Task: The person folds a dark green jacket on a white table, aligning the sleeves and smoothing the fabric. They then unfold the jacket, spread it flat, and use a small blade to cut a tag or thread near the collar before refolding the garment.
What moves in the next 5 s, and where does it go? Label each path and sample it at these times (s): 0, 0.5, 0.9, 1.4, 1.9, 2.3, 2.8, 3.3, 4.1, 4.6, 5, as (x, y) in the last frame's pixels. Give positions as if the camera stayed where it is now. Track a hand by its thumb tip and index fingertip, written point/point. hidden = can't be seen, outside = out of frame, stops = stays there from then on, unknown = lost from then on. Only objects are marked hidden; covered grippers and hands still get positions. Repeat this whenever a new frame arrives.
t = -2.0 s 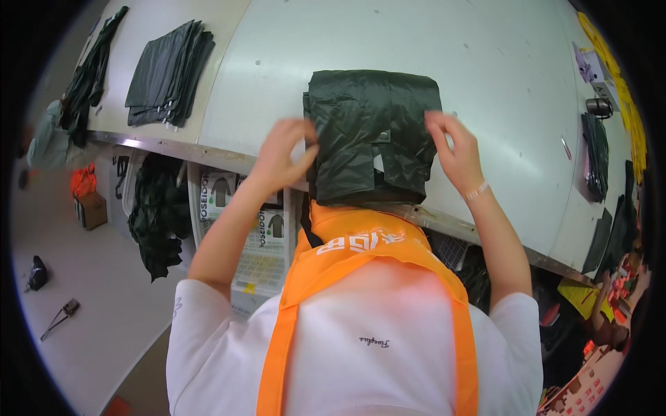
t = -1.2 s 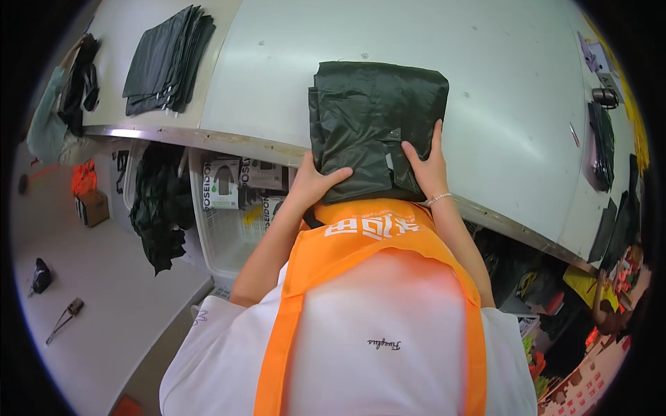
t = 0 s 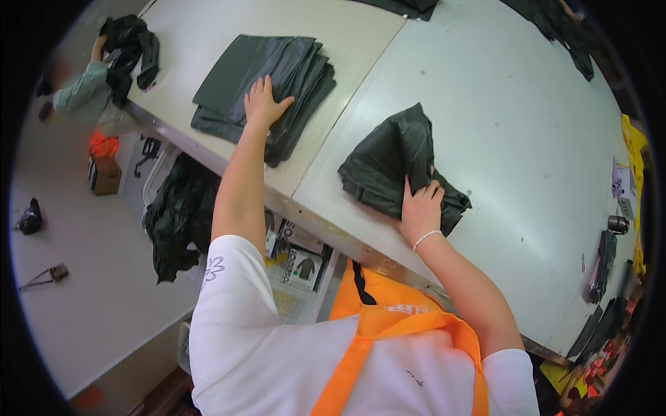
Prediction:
folded dark green jacket: (401, 166) (498, 239) (511, 298) (453, 260) (477, 237) (472, 279) (461, 260) hidden hidden (467, 232) (456, 235)
dark green pouch with printed front: (250, 81) (424, 178) (504, 245) (544, 288) (561, 285) (552, 311) (524, 286) (551, 292) (559, 279) (532, 251) (535, 253)
left hand: (285, 94)/(270, 78) (425, 214)/(426, 194) (450, 227)/(451, 223) (443, 208)/(442, 204) (454, 217)/(440, 221) (495, 253)/(485, 242) (488, 221)/(488, 205) (494, 269)/(497, 265) (468, 255)/(502, 241) (447, 244)/(451, 232) (449, 247)/(454, 235)
right hand: (407, 212)/(412, 174) (487, 266)/(502, 245) (498, 315)/(508, 306) (460, 284)/(467, 252) (477, 257)/(491, 235) (467, 263)/(480, 248) (462, 266)/(473, 251) (460, 244)/(464, 232) (524, 228)/(530, 219) (497, 228)/(497, 214) (481, 219)/(481, 219)

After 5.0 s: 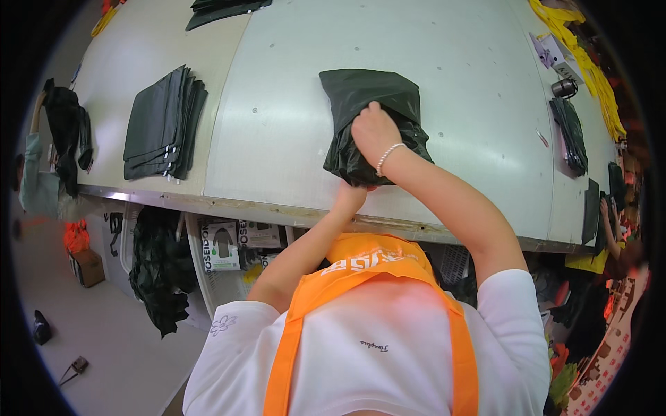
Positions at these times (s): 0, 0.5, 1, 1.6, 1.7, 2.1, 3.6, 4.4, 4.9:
folded dark green jacket: (359, 158) (375, 167) (370, 162) (369, 151) (369, 149) (386, 144) (437, 161) hidden hidden
dark green pouch with printed front: (373, 99) (385, 112) (381, 108) (368, 106) (371, 102) (381, 103) (399, 123) (410, 135) (426, 156)
left hand: (364, 175)/(365, 162) (368, 166)/(370, 161) (365, 167)/(373, 169) (353, 168)/(361, 163) (357, 165)/(365, 163) (382, 178)/(380, 167) (412, 170)/(420, 162) (429, 166)/(445, 154) (438, 202)/(453, 194)
right hand: (368, 129)/(371, 129) (364, 108)/(376, 89) (366, 92)/(375, 80) (365, 184)/(364, 168) (383, 201)/(378, 190) (382, 172)/(378, 162) (437, 180)/(446, 176) (402, 208)/(400, 209) (439, 218)/(439, 219)

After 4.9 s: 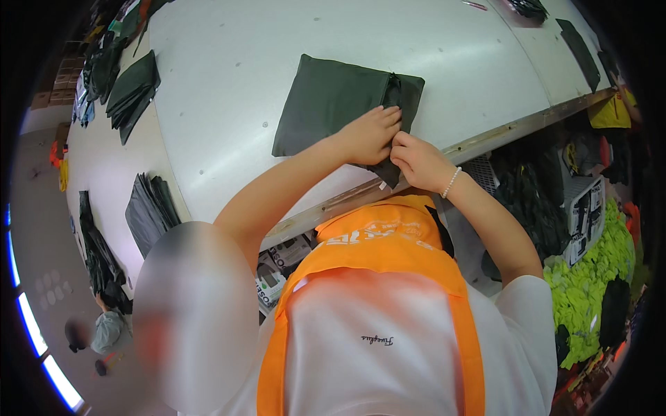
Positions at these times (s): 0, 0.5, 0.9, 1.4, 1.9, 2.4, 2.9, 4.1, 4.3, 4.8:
dark green pouch with printed front: (343, 112) (329, 151) (328, 149) (332, 152) (340, 160) (350, 159) (345, 156) (341, 236) (333, 270) (325, 273)
left hand: (388, 145)/(400, 126) (362, 140)/(363, 118) (361, 129)/(356, 110) (373, 153)/(364, 121) (348, 133)/(341, 107) (337, 99)/(334, 96) (337, 94)/(331, 98) (354, 284)/(342, 294) (352, 302)/(344, 311) (361, 290)/(354, 290)
right hand: (395, 162)/(396, 162) (383, 143)/(385, 138) (367, 118)/(364, 114) (383, 156)/(382, 144) (355, 126)/(357, 124) (344, 90)/(345, 91) (384, 157)/(384, 158) (353, 221)/(333, 194) (336, 249)/(320, 229) (399, 249)/(398, 239)

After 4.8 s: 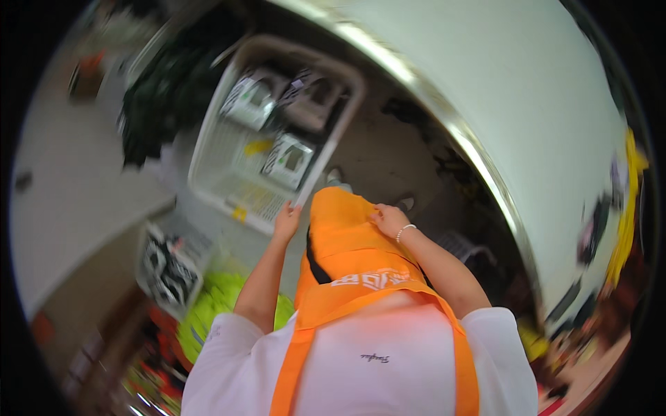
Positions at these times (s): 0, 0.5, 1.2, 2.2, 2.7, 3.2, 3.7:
dark green hooded jacket: hidden (453, 313) (448, 309) (549, 384) (555, 368) (549, 405) (549, 363)
left hand: (299, 206)/(289, 200) (510, 224)/(527, 215) (532, 260)/(545, 241) (555, 341)/(561, 336) (604, 290)/(626, 291) (559, 360)/(601, 336) (581, 346)/(629, 267)
right hand: (373, 215)/(377, 207) (425, 266)/(422, 264) (439, 303)/(440, 302) (522, 360)/(527, 355) (566, 369)/(570, 364) (508, 327)/(534, 339) (573, 361)/(574, 347)

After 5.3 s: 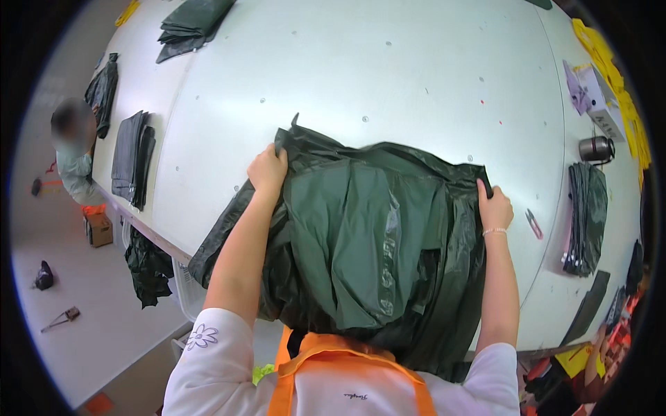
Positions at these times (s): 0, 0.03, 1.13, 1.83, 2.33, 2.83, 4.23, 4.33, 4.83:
dark green hooded jacket: (359, 244) (360, 244) (351, 286) (336, 289) (351, 277) (353, 275) (343, 247) (344, 245) (353, 254)
left hand: (281, 151)/(273, 157) (282, 149)/(274, 155) (318, 271)/(349, 266) (361, 308)/(367, 307) (304, 278)/(302, 256) (281, 221)/(283, 214) (368, 290)/(369, 276) (363, 289)/(367, 277) (311, 231)/(299, 215)
right hand: (478, 182)/(490, 198) (481, 183)/(494, 195) (412, 278)/(389, 265) (377, 284)/(380, 280) (447, 266)/(439, 258) (466, 280)/(466, 277) (472, 245)/(476, 251) (476, 243)/(480, 249) (370, 293)/(373, 264)

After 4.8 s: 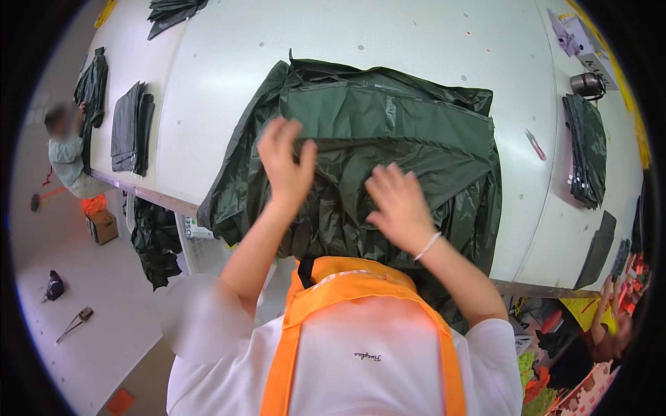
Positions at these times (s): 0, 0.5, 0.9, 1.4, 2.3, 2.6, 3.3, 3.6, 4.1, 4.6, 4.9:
left hand: (314, 149)/(302, 133) (275, 105)/(270, 91) (272, 100)/(270, 90) (296, 126)/(291, 115) (389, 145)/(383, 161) (368, 200)/(380, 180) (370, 172)/(376, 159) (374, 148)/(375, 139) (374, 126)/(375, 115) (380, 122)/(383, 111) (379, 118)/(381, 107)
right hand: (380, 213)/(380, 180) (363, 241)/(360, 210) (425, 204)/(448, 182) (452, 155)/(463, 141) (382, 181)/(395, 183) (383, 166)/(400, 169) (381, 152)/(388, 152) (382, 147)/(387, 146) (389, 128)/(389, 123) (389, 131)/(405, 103) (388, 131)/(391, 108)

